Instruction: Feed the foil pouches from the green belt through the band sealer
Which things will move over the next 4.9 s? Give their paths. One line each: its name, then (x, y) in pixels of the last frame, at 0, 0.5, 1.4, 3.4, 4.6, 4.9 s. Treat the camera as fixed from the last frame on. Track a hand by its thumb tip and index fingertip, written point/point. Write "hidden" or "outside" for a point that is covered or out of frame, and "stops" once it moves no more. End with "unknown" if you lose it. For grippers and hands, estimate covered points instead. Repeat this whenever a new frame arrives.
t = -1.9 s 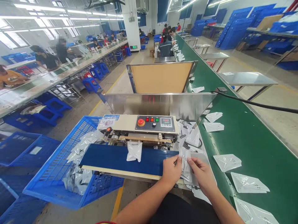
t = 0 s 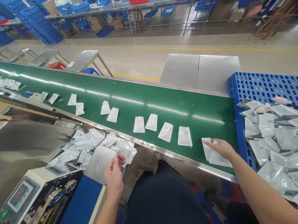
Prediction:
bunch of white foil pouches: (216, 154) (187, 139) hidden (96, 188) hidden hidden
white foil pouch: hidden hidden hidden hidden (71, 219) outside
white foil pouch: hidden hidden hidden hidden (97, 188) (79, 204)
left hand: (116, 156)/(119, 155) (96, 187)/(103, 181) (76, 194)/(91, 199) (64, 220)/(78, 212) outside/(70, 221) (79, 208)/(88, 199)
right hand: (210, 141)/(213, 140) (183, 131)/(185, 133) unknown

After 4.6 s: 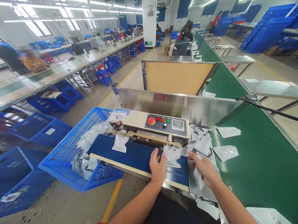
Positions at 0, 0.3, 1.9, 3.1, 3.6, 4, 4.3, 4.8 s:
white foil pouch: (172, 156) (158, 152) hidden hidden hidden hidden hidden hidden
white foil pouch: (199, 177) (188, 165) hidden hidden hidden hidden hidden hidden
bunch of white foil pouches: hidden hidden hidden outside outside outside (215, 205) (206, 187)
white foil pouch: hidden hidden hidden hidden hidden hidden (195, 174) (192, 163)
left hand: (169, 152)/(165, 150) (187, 167)/(187, 168) (239, 192)/(232, 188) outside/(256, 221) (239, 209)/(224, 197) outside/(243, 217) (191, 165)/(190, 171) (186, 156)/(181, 166)
right hand: (186, 151)/(188, 155) (194, 152)/(188, 150) unknown

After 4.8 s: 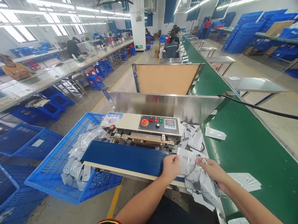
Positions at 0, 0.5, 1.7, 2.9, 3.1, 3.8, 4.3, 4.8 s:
bunch of white foil pouches: (201, 182) (191, 172) (201, 181) (203, 177) (193, 169) hidden hidden hidden
white foil pouch: (186, 161) (168, 156) (116, 147) hidden hidden hidden hidden hidden
white foil pouch: hidden hidden (187, 155) (128, 145) (128, 145) hidden hidden hidden
white foil pouch: hidden hidden hidden (185, 160) (174, 156) (140, 151) (140, 151) hidden
white foil pouch: hidden hidden hidden hidden hidden (183, 167) (170, 156) hidden
left hand: (181, 154)/(177, 164) (162, 150)/(162, 153) (180, 152)/(175, 164) (179, 148)/(177, 159) (168, 146)/(168, 152) (177, 158)/(178, 166) (166, 147)/(167, 154) (166, 146)/(164, 143)
right hand: (195, 158)/(196, 163) (181, 150)/(182, 154) (192, 157)/(195, 159) (189, 154)/(192, 160) (182, 149)/(184, 154) (185, 160)/(184, 161) (176, 147)/(179, 149) outside

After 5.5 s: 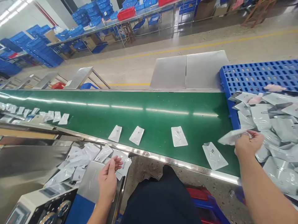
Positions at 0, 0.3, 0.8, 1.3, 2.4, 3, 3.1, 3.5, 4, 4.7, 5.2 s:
bunch of white foil pouches: (233, 137) (219, 158) (180, 144) hidden hidden outside outside (83, 212) outside outside outside
white foil pouch: hidden hidden hidden hidden hidden outside outside (81, 206) outside stops
left hand: (113, 160)/(117, 158) (113, 162)/(119, 159) (84, 205)/(96, 195) outside outside outside/(78, 212) outside/(79, 213) (66, 215)/(84, 221) outside outside/(83, 214) outside
right hand: (242, 132)/(245, 130) (213, 149)/(216, 149) (175, 134)/(177, 134) unknown

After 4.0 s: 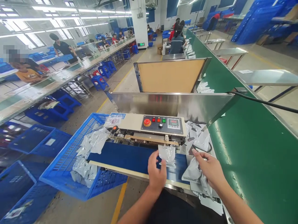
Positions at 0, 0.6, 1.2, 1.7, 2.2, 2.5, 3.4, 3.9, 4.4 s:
bunch of white foil pouches: (196, 172) (210, 193) (233, 202) (217, 186) hidden hidden hidden hidden hidden
white foil pouch: hidden (192, 171) (182, 169) (188, 163) (161, 154) (161, 154) (161, 154) hidden hidden
white foil pouch: hidden hidden hidden hidden (190, 170) (186, 165) (188, 163) (185, 171) (179, 158)
left hand: (167, 158)/(164, 153) (188, 166)/(190, 166) (177, 154)/(176, 164) (184, 152)/(180, 160) (178, 168)/(173, 160) (182, 156)/(183, 159) (180, 151)/(179, 158) (181, 162)/(182, 168) (174, 149)/(173, 152)
right hand: (191, 149)/(191, 157) (194, 166)/(194, 168) (203, 162)/(208, 169) (194, 156)/(200, 165) (193, 156)/(189, 149) (191, 162)/(189, 159) (202, 159)/(204, 166) (192, 169)/(190, 173) (184, 150)/(186, 155)

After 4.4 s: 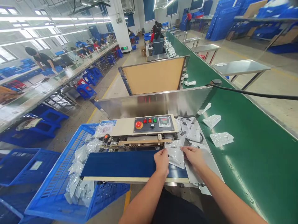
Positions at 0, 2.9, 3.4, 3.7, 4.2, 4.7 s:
white foil pouch: hidden hidden hidden hidden (169, 154) (186, 159)
bunch of white foil pouches: hidden hidden hidden hidden (186, 168) (206, 177)
left hand: (169, 147)/(169, 150) (103, 155)/(104, 148) (82, 197)/(88, 186) (78, 181)/(78, 178) (164, 152)/(169, 156) (178, 149)/(178, 159)

